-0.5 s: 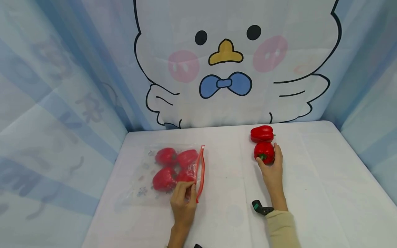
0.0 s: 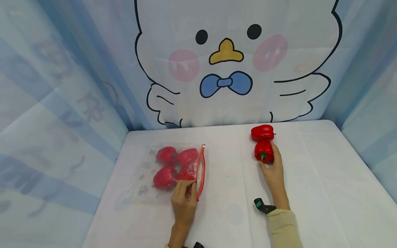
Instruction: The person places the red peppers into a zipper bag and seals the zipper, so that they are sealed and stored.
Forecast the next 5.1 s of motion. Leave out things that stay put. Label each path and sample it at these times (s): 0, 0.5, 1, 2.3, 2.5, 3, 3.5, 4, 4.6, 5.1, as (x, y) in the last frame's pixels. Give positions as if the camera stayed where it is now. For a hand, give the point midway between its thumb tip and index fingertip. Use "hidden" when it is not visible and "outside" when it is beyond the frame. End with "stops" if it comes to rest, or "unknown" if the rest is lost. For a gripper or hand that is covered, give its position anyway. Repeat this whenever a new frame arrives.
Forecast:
red bell pepper: (264, 152) (263, 151) (263, 152) (226, 158) (221, 163) (206, 173) (201, 178) (195, 179) (187, 181) (182, 180)
red bell pepper: (165, 178) (165, 178) (165, 178) (165, 178) (165, 178) (165, 178) (160, 177) (157, 176) (151, 173) (148, 170)
red bell pepper: (187, 175) (187, 175) (187, 175) (187, 175) (187, 175) (187, 175) (181, 177) (177, 178) (170, 181) (163, 182)
right hand: (265, 152) (264, 152) (263, 152) (229, 160) (222, 164) (209, 173) (201, 178) (201, 175) (196, 178) (191, 177)

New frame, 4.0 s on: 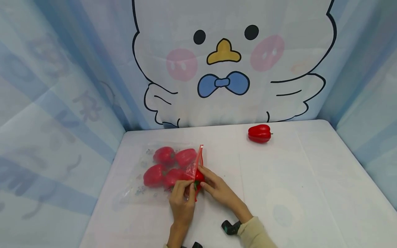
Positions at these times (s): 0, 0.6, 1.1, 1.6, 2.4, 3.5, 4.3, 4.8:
red bell pepper: (194, 179) (186, 180) (180, 180) stops
red bell pepper: (155, 176) (149, 173) (146, 170) stops
red bell pepper: (176, 178) (168, 180) (161, 182) stops
right hand: (199, 175) (194, 178) (189, 177) (192, 179) (218, 160) (269, 131) (262, 131) (259, 135)

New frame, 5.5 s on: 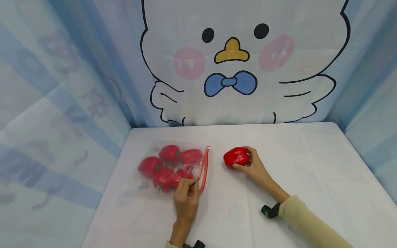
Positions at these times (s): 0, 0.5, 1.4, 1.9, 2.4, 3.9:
long red bell pepper: (236, 157) (217, 164) (204, 163) (200, 163) (197, 162) (189, 158)
red bell pepper: (191, 157) (191, 157) (186, 154) (184, 153) (181, 152) (176, 151)
red bell pepper: (170, 154) (170, 154) (165, 153) (163, 153) (160, 153) (155, 152)
right hand: (240, 155) (219, 162) (207, 162) (203, 162) stops

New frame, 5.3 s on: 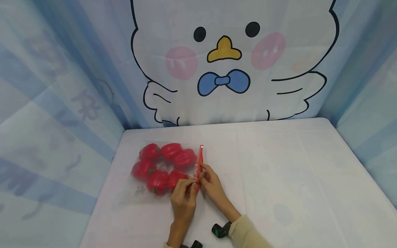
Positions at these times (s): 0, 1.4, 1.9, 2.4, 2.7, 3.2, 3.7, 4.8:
left hand: (197, 182) (193, 157) (194, 148) (195, 148) (194, 148) (195, 145) (190, 140) (158, 147)
right hand: (199, 169) (205, 151) (198, 147) (199, 148) (198, 147) (198, 145) (202, 149) (201, 150)

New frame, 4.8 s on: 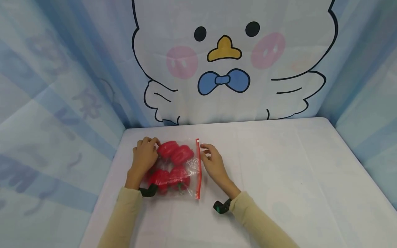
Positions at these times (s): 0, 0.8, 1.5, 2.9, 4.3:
red bell pepper: (167, 149) (167, 149) (167, 149) (168, 151) (165, 158)
left hand: (159, 145) (156, 149) (159, 142) (165, 144) (173, 140)
right hand: (201, 148) (184, 154) (202, 155) (192, 151) (195, 153)

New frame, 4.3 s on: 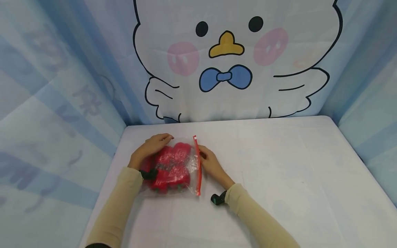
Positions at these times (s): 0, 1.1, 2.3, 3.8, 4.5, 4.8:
red bell pepper: (161, 180) (167, 188) stops
left hand: (174, 138) (197, 136) (197, 137) stops
right hand: (196, 150) (198, 140) (197, 142) (198, 146) (200, 148) (200, 149)

